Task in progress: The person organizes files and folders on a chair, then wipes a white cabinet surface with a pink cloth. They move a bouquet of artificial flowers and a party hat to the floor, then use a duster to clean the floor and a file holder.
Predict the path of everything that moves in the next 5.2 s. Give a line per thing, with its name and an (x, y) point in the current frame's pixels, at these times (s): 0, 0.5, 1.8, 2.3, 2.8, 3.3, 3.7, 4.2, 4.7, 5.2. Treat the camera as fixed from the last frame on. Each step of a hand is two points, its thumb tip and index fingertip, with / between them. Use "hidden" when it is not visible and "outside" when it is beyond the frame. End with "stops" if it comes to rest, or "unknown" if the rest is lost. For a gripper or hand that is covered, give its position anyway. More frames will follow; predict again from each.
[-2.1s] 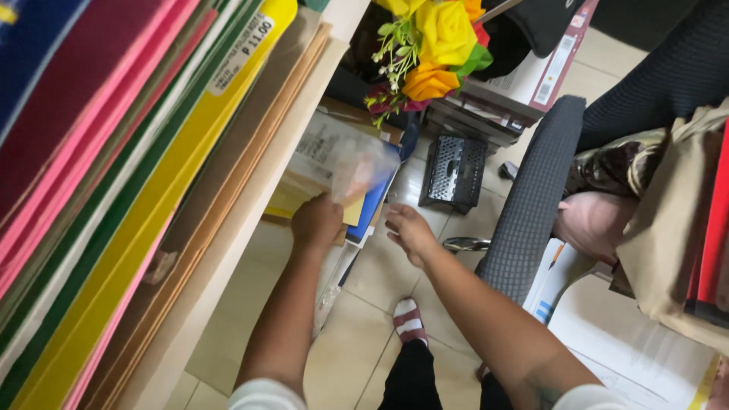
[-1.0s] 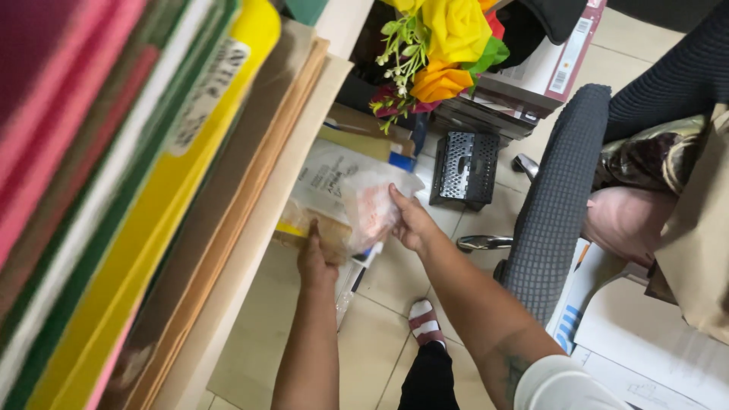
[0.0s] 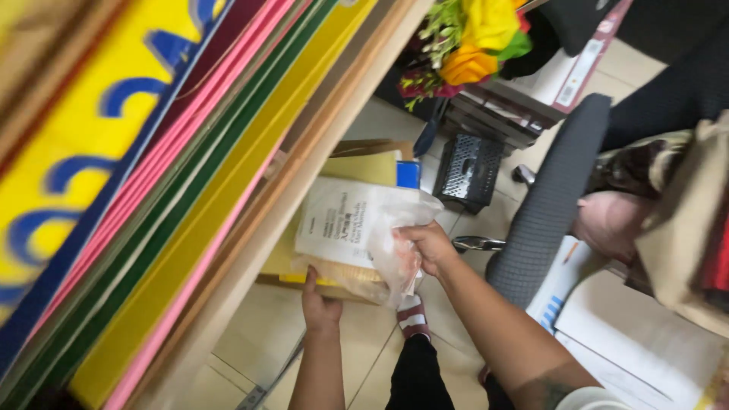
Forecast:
plastic bag with Canon manual: (362, 237) (504, 336) hidden hidden hidden hidden hidden hidden hidden outside
stack of yellow, blue and brown folders: (336, 216) (412, 255) outside outside outside outside outside outside outside outside
pile of large brown envelopes: (689, 233) (689, 233) (689, 233) (689, 233) (689, 233) outside outside outside outside outside
pink and grey cleaning cloth: hidden (693, 395) (693, 395) (693, 395) hidden hidden hidden hidden outside outside
left hand: (311, 269)/(317, 257) (357, 332)/(371, 296) outside outside outside outside outside outside outside outside
right hand: (398, 233)/(393, 220) (539, 323)/(537, 271) outside outside outside (681, 404)/(671, 382) (696, 392)/(690, 377) (703, 389)/(701, 375) outside outside

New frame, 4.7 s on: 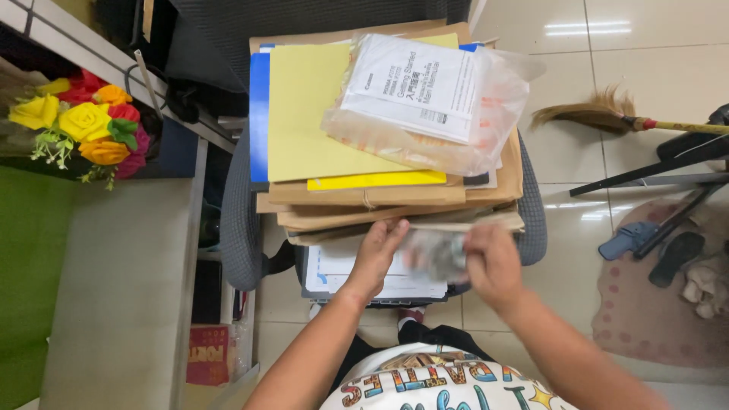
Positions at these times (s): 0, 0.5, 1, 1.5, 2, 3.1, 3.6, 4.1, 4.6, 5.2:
plastic bag with Canon manual: (427, 100) (415, 77) (420, 75) (420, 68) (425, 72) (347, 88) (340, 65) stops
stack of yellow, blue and brown folders: (351, 123) (316, 124) (336, 125) (341, 119) (347, 123) (355, 138) (353, 127) (357, 124) (364, 103) (364, 103)
pile of large brown envelopes: (401, 219) (387, 215) (400, 224) (399, 220) (379, 216) stops
pink and grey cleaning cloth: (439, 255) (431, 192) (433, 191) (437, 179) (430, 174) (396, 168) (414, 177) (407, 196) (323, 237) (241, 356)
left hand: (401, 226)/(407, 221) (388, 242)/(391, 227) (349, 241)/(375, 226) (377, 231)/(385, 224) (436, 287)/(435, 241) (376, 192)/(370, 167) (370, 176)/(364, 130) (376, 187)/(372, 129) (331, 255)/(289, 212) (208, 358)/(206, 348)
right hand: (474, 253)/(468, 242) (389, 200)/(383, 121) (378, 183)/(384, 108) (389, 174)/(382, 105) (392, 119)/(410, 76) (340, 118)/(356, 125) (389, 121)/(392, 115) (395, 146)/(397, 153) (309, 183)/(312, 191) (236, 353)/(236, 346)

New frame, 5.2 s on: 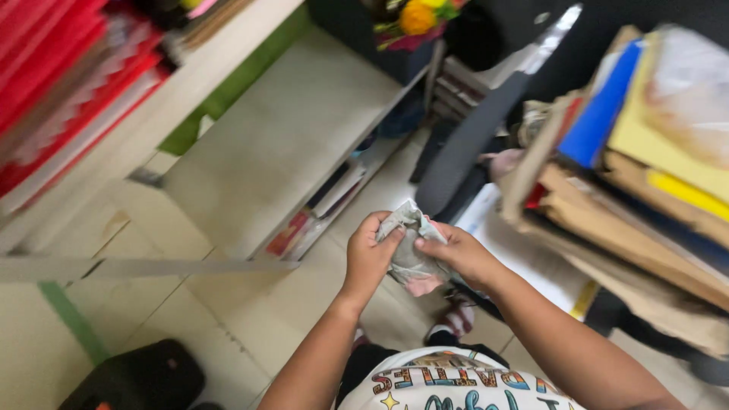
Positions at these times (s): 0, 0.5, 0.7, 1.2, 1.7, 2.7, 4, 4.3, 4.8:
pink and grey cleaning cloth: (413, 248) (340, 244) (337, 228) (373, 122) (346, 145) (308, 176) (277, 116) (267, 130) (312, 72)
left hand: (402, 228)/(399, 220) (278, 263)/(267, 245) (287, 269)/(273, 255) (306, 216)/(287, 207) (326, 204)/(297, 190) (332, 205)/(303, 191) (330, 197)/(298, 187) stops
right hand: (418, 243)/(409, 237) (352, 230)/(343, 230) (350, 210)/(336, 217) (373, 117)/(374, 116) (341, 163)/(338, 146) (317, 193)/(306, 189) (270, 124)/(271, 122) (269, 141)/(260, 142) (301, 76)/(305, 79)

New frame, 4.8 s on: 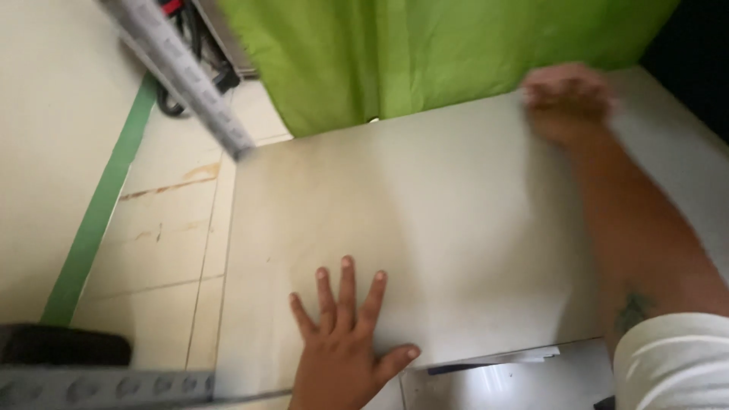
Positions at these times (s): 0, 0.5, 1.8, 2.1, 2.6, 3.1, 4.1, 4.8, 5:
pink and grey cleaning cloth: (566, 91) (239, 281) (282, 365) (384, 257) (281, 290) (307, 200) (308, 312) (482, 322) (578, 314)
left hand: (419, 352)/(377, 274) (414, 361)/(368, 295) outside outside outside (370, 327)/(337, 298) (351, 362)/(313, 336) (449, 351)/(433, 297) (458, 351)/(436, 294)
right hand: (537, 88)/(540, 99) (228, 262)/(216, 257) (320, 363)/(298, 358) (403, 295)/(382, 277) (296, 318)/(272, 311) (320, 220)/(307, 212) (301, 356)/(272, 333) (489, 372)/(470, 335) (647, 364)/(638, 320)

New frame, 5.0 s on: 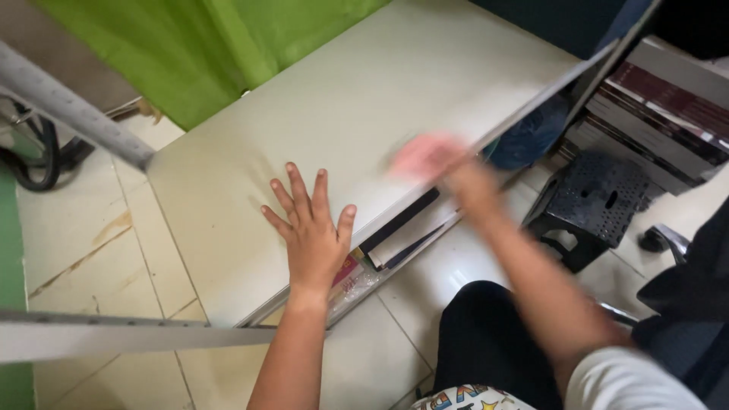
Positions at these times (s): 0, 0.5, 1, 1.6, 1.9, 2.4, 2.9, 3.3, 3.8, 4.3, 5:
pink and grey cleaning cloth: (428, 157) (502, 94) (443, 142) (506, 110) (570, 84) (559, 88) (407, 174) (389, 216) (348, 255) (240, 377) (342, 222)
left hand: (352, 207)/(318, 173) (371, 203)/(348, 161) (411, 164)/(394, 116) (434, 175)/(430, 117) (438, 174)/(435, 114) (432, 177)/(430, 122) (374, 153)/(361, 113) (283, 202)/(251, 172) (269, 266)/(231, 231) (278, 289)/(243, 252) (312, 280)/(275, 244)
right hand: (475, 167)/(460, 141) (519, 116)/(503, 109) (414, 162)/(442, 135) (493, 120)/(517, 100) (566, 85)/(577, 75) (558, 91)/(553, 82) (389, 191)/(409, 161) (376, 235)/(378, 229) (333, 283)/(334, 284) (279, 367)/(266, 360) (348, 250)/(343, 233)

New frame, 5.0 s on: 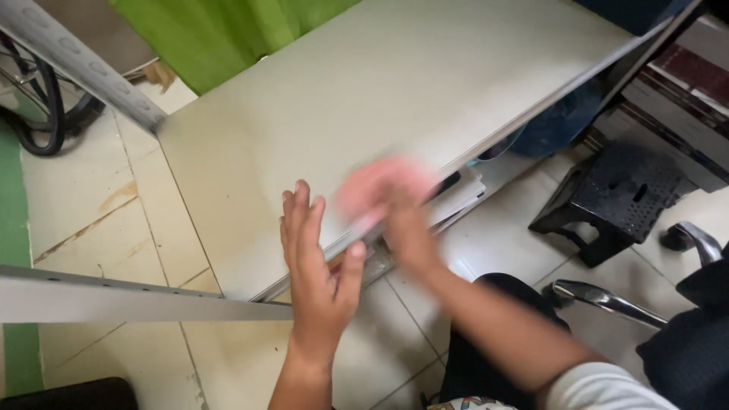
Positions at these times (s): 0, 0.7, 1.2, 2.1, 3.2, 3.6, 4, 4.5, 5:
pink and grey cleaning cloth: (382, 188) (267, 346) outside (139, 198) (271, 391) (327, 234) (522, 135) (375, 342) outside
left hand: (357, 244)/(321, 202) (192, 409)/(173, 366) outside (141, 212)/(158, 192) outside/(258, 394) (318, 232)/(325, 206) (314, 200)/(289, 160) (246, 247)/(246, 216) outside
right hand: (385, 218)/(381, 200) (294, 311)/(267, 307) (202, 292)/(201, 297) (192, 285)/(182, 261) (245, 342)/(225, 335) (346, 263)/(328, 224) (515, 151)/(513, 143) (374, 313)/(382, 307) outside

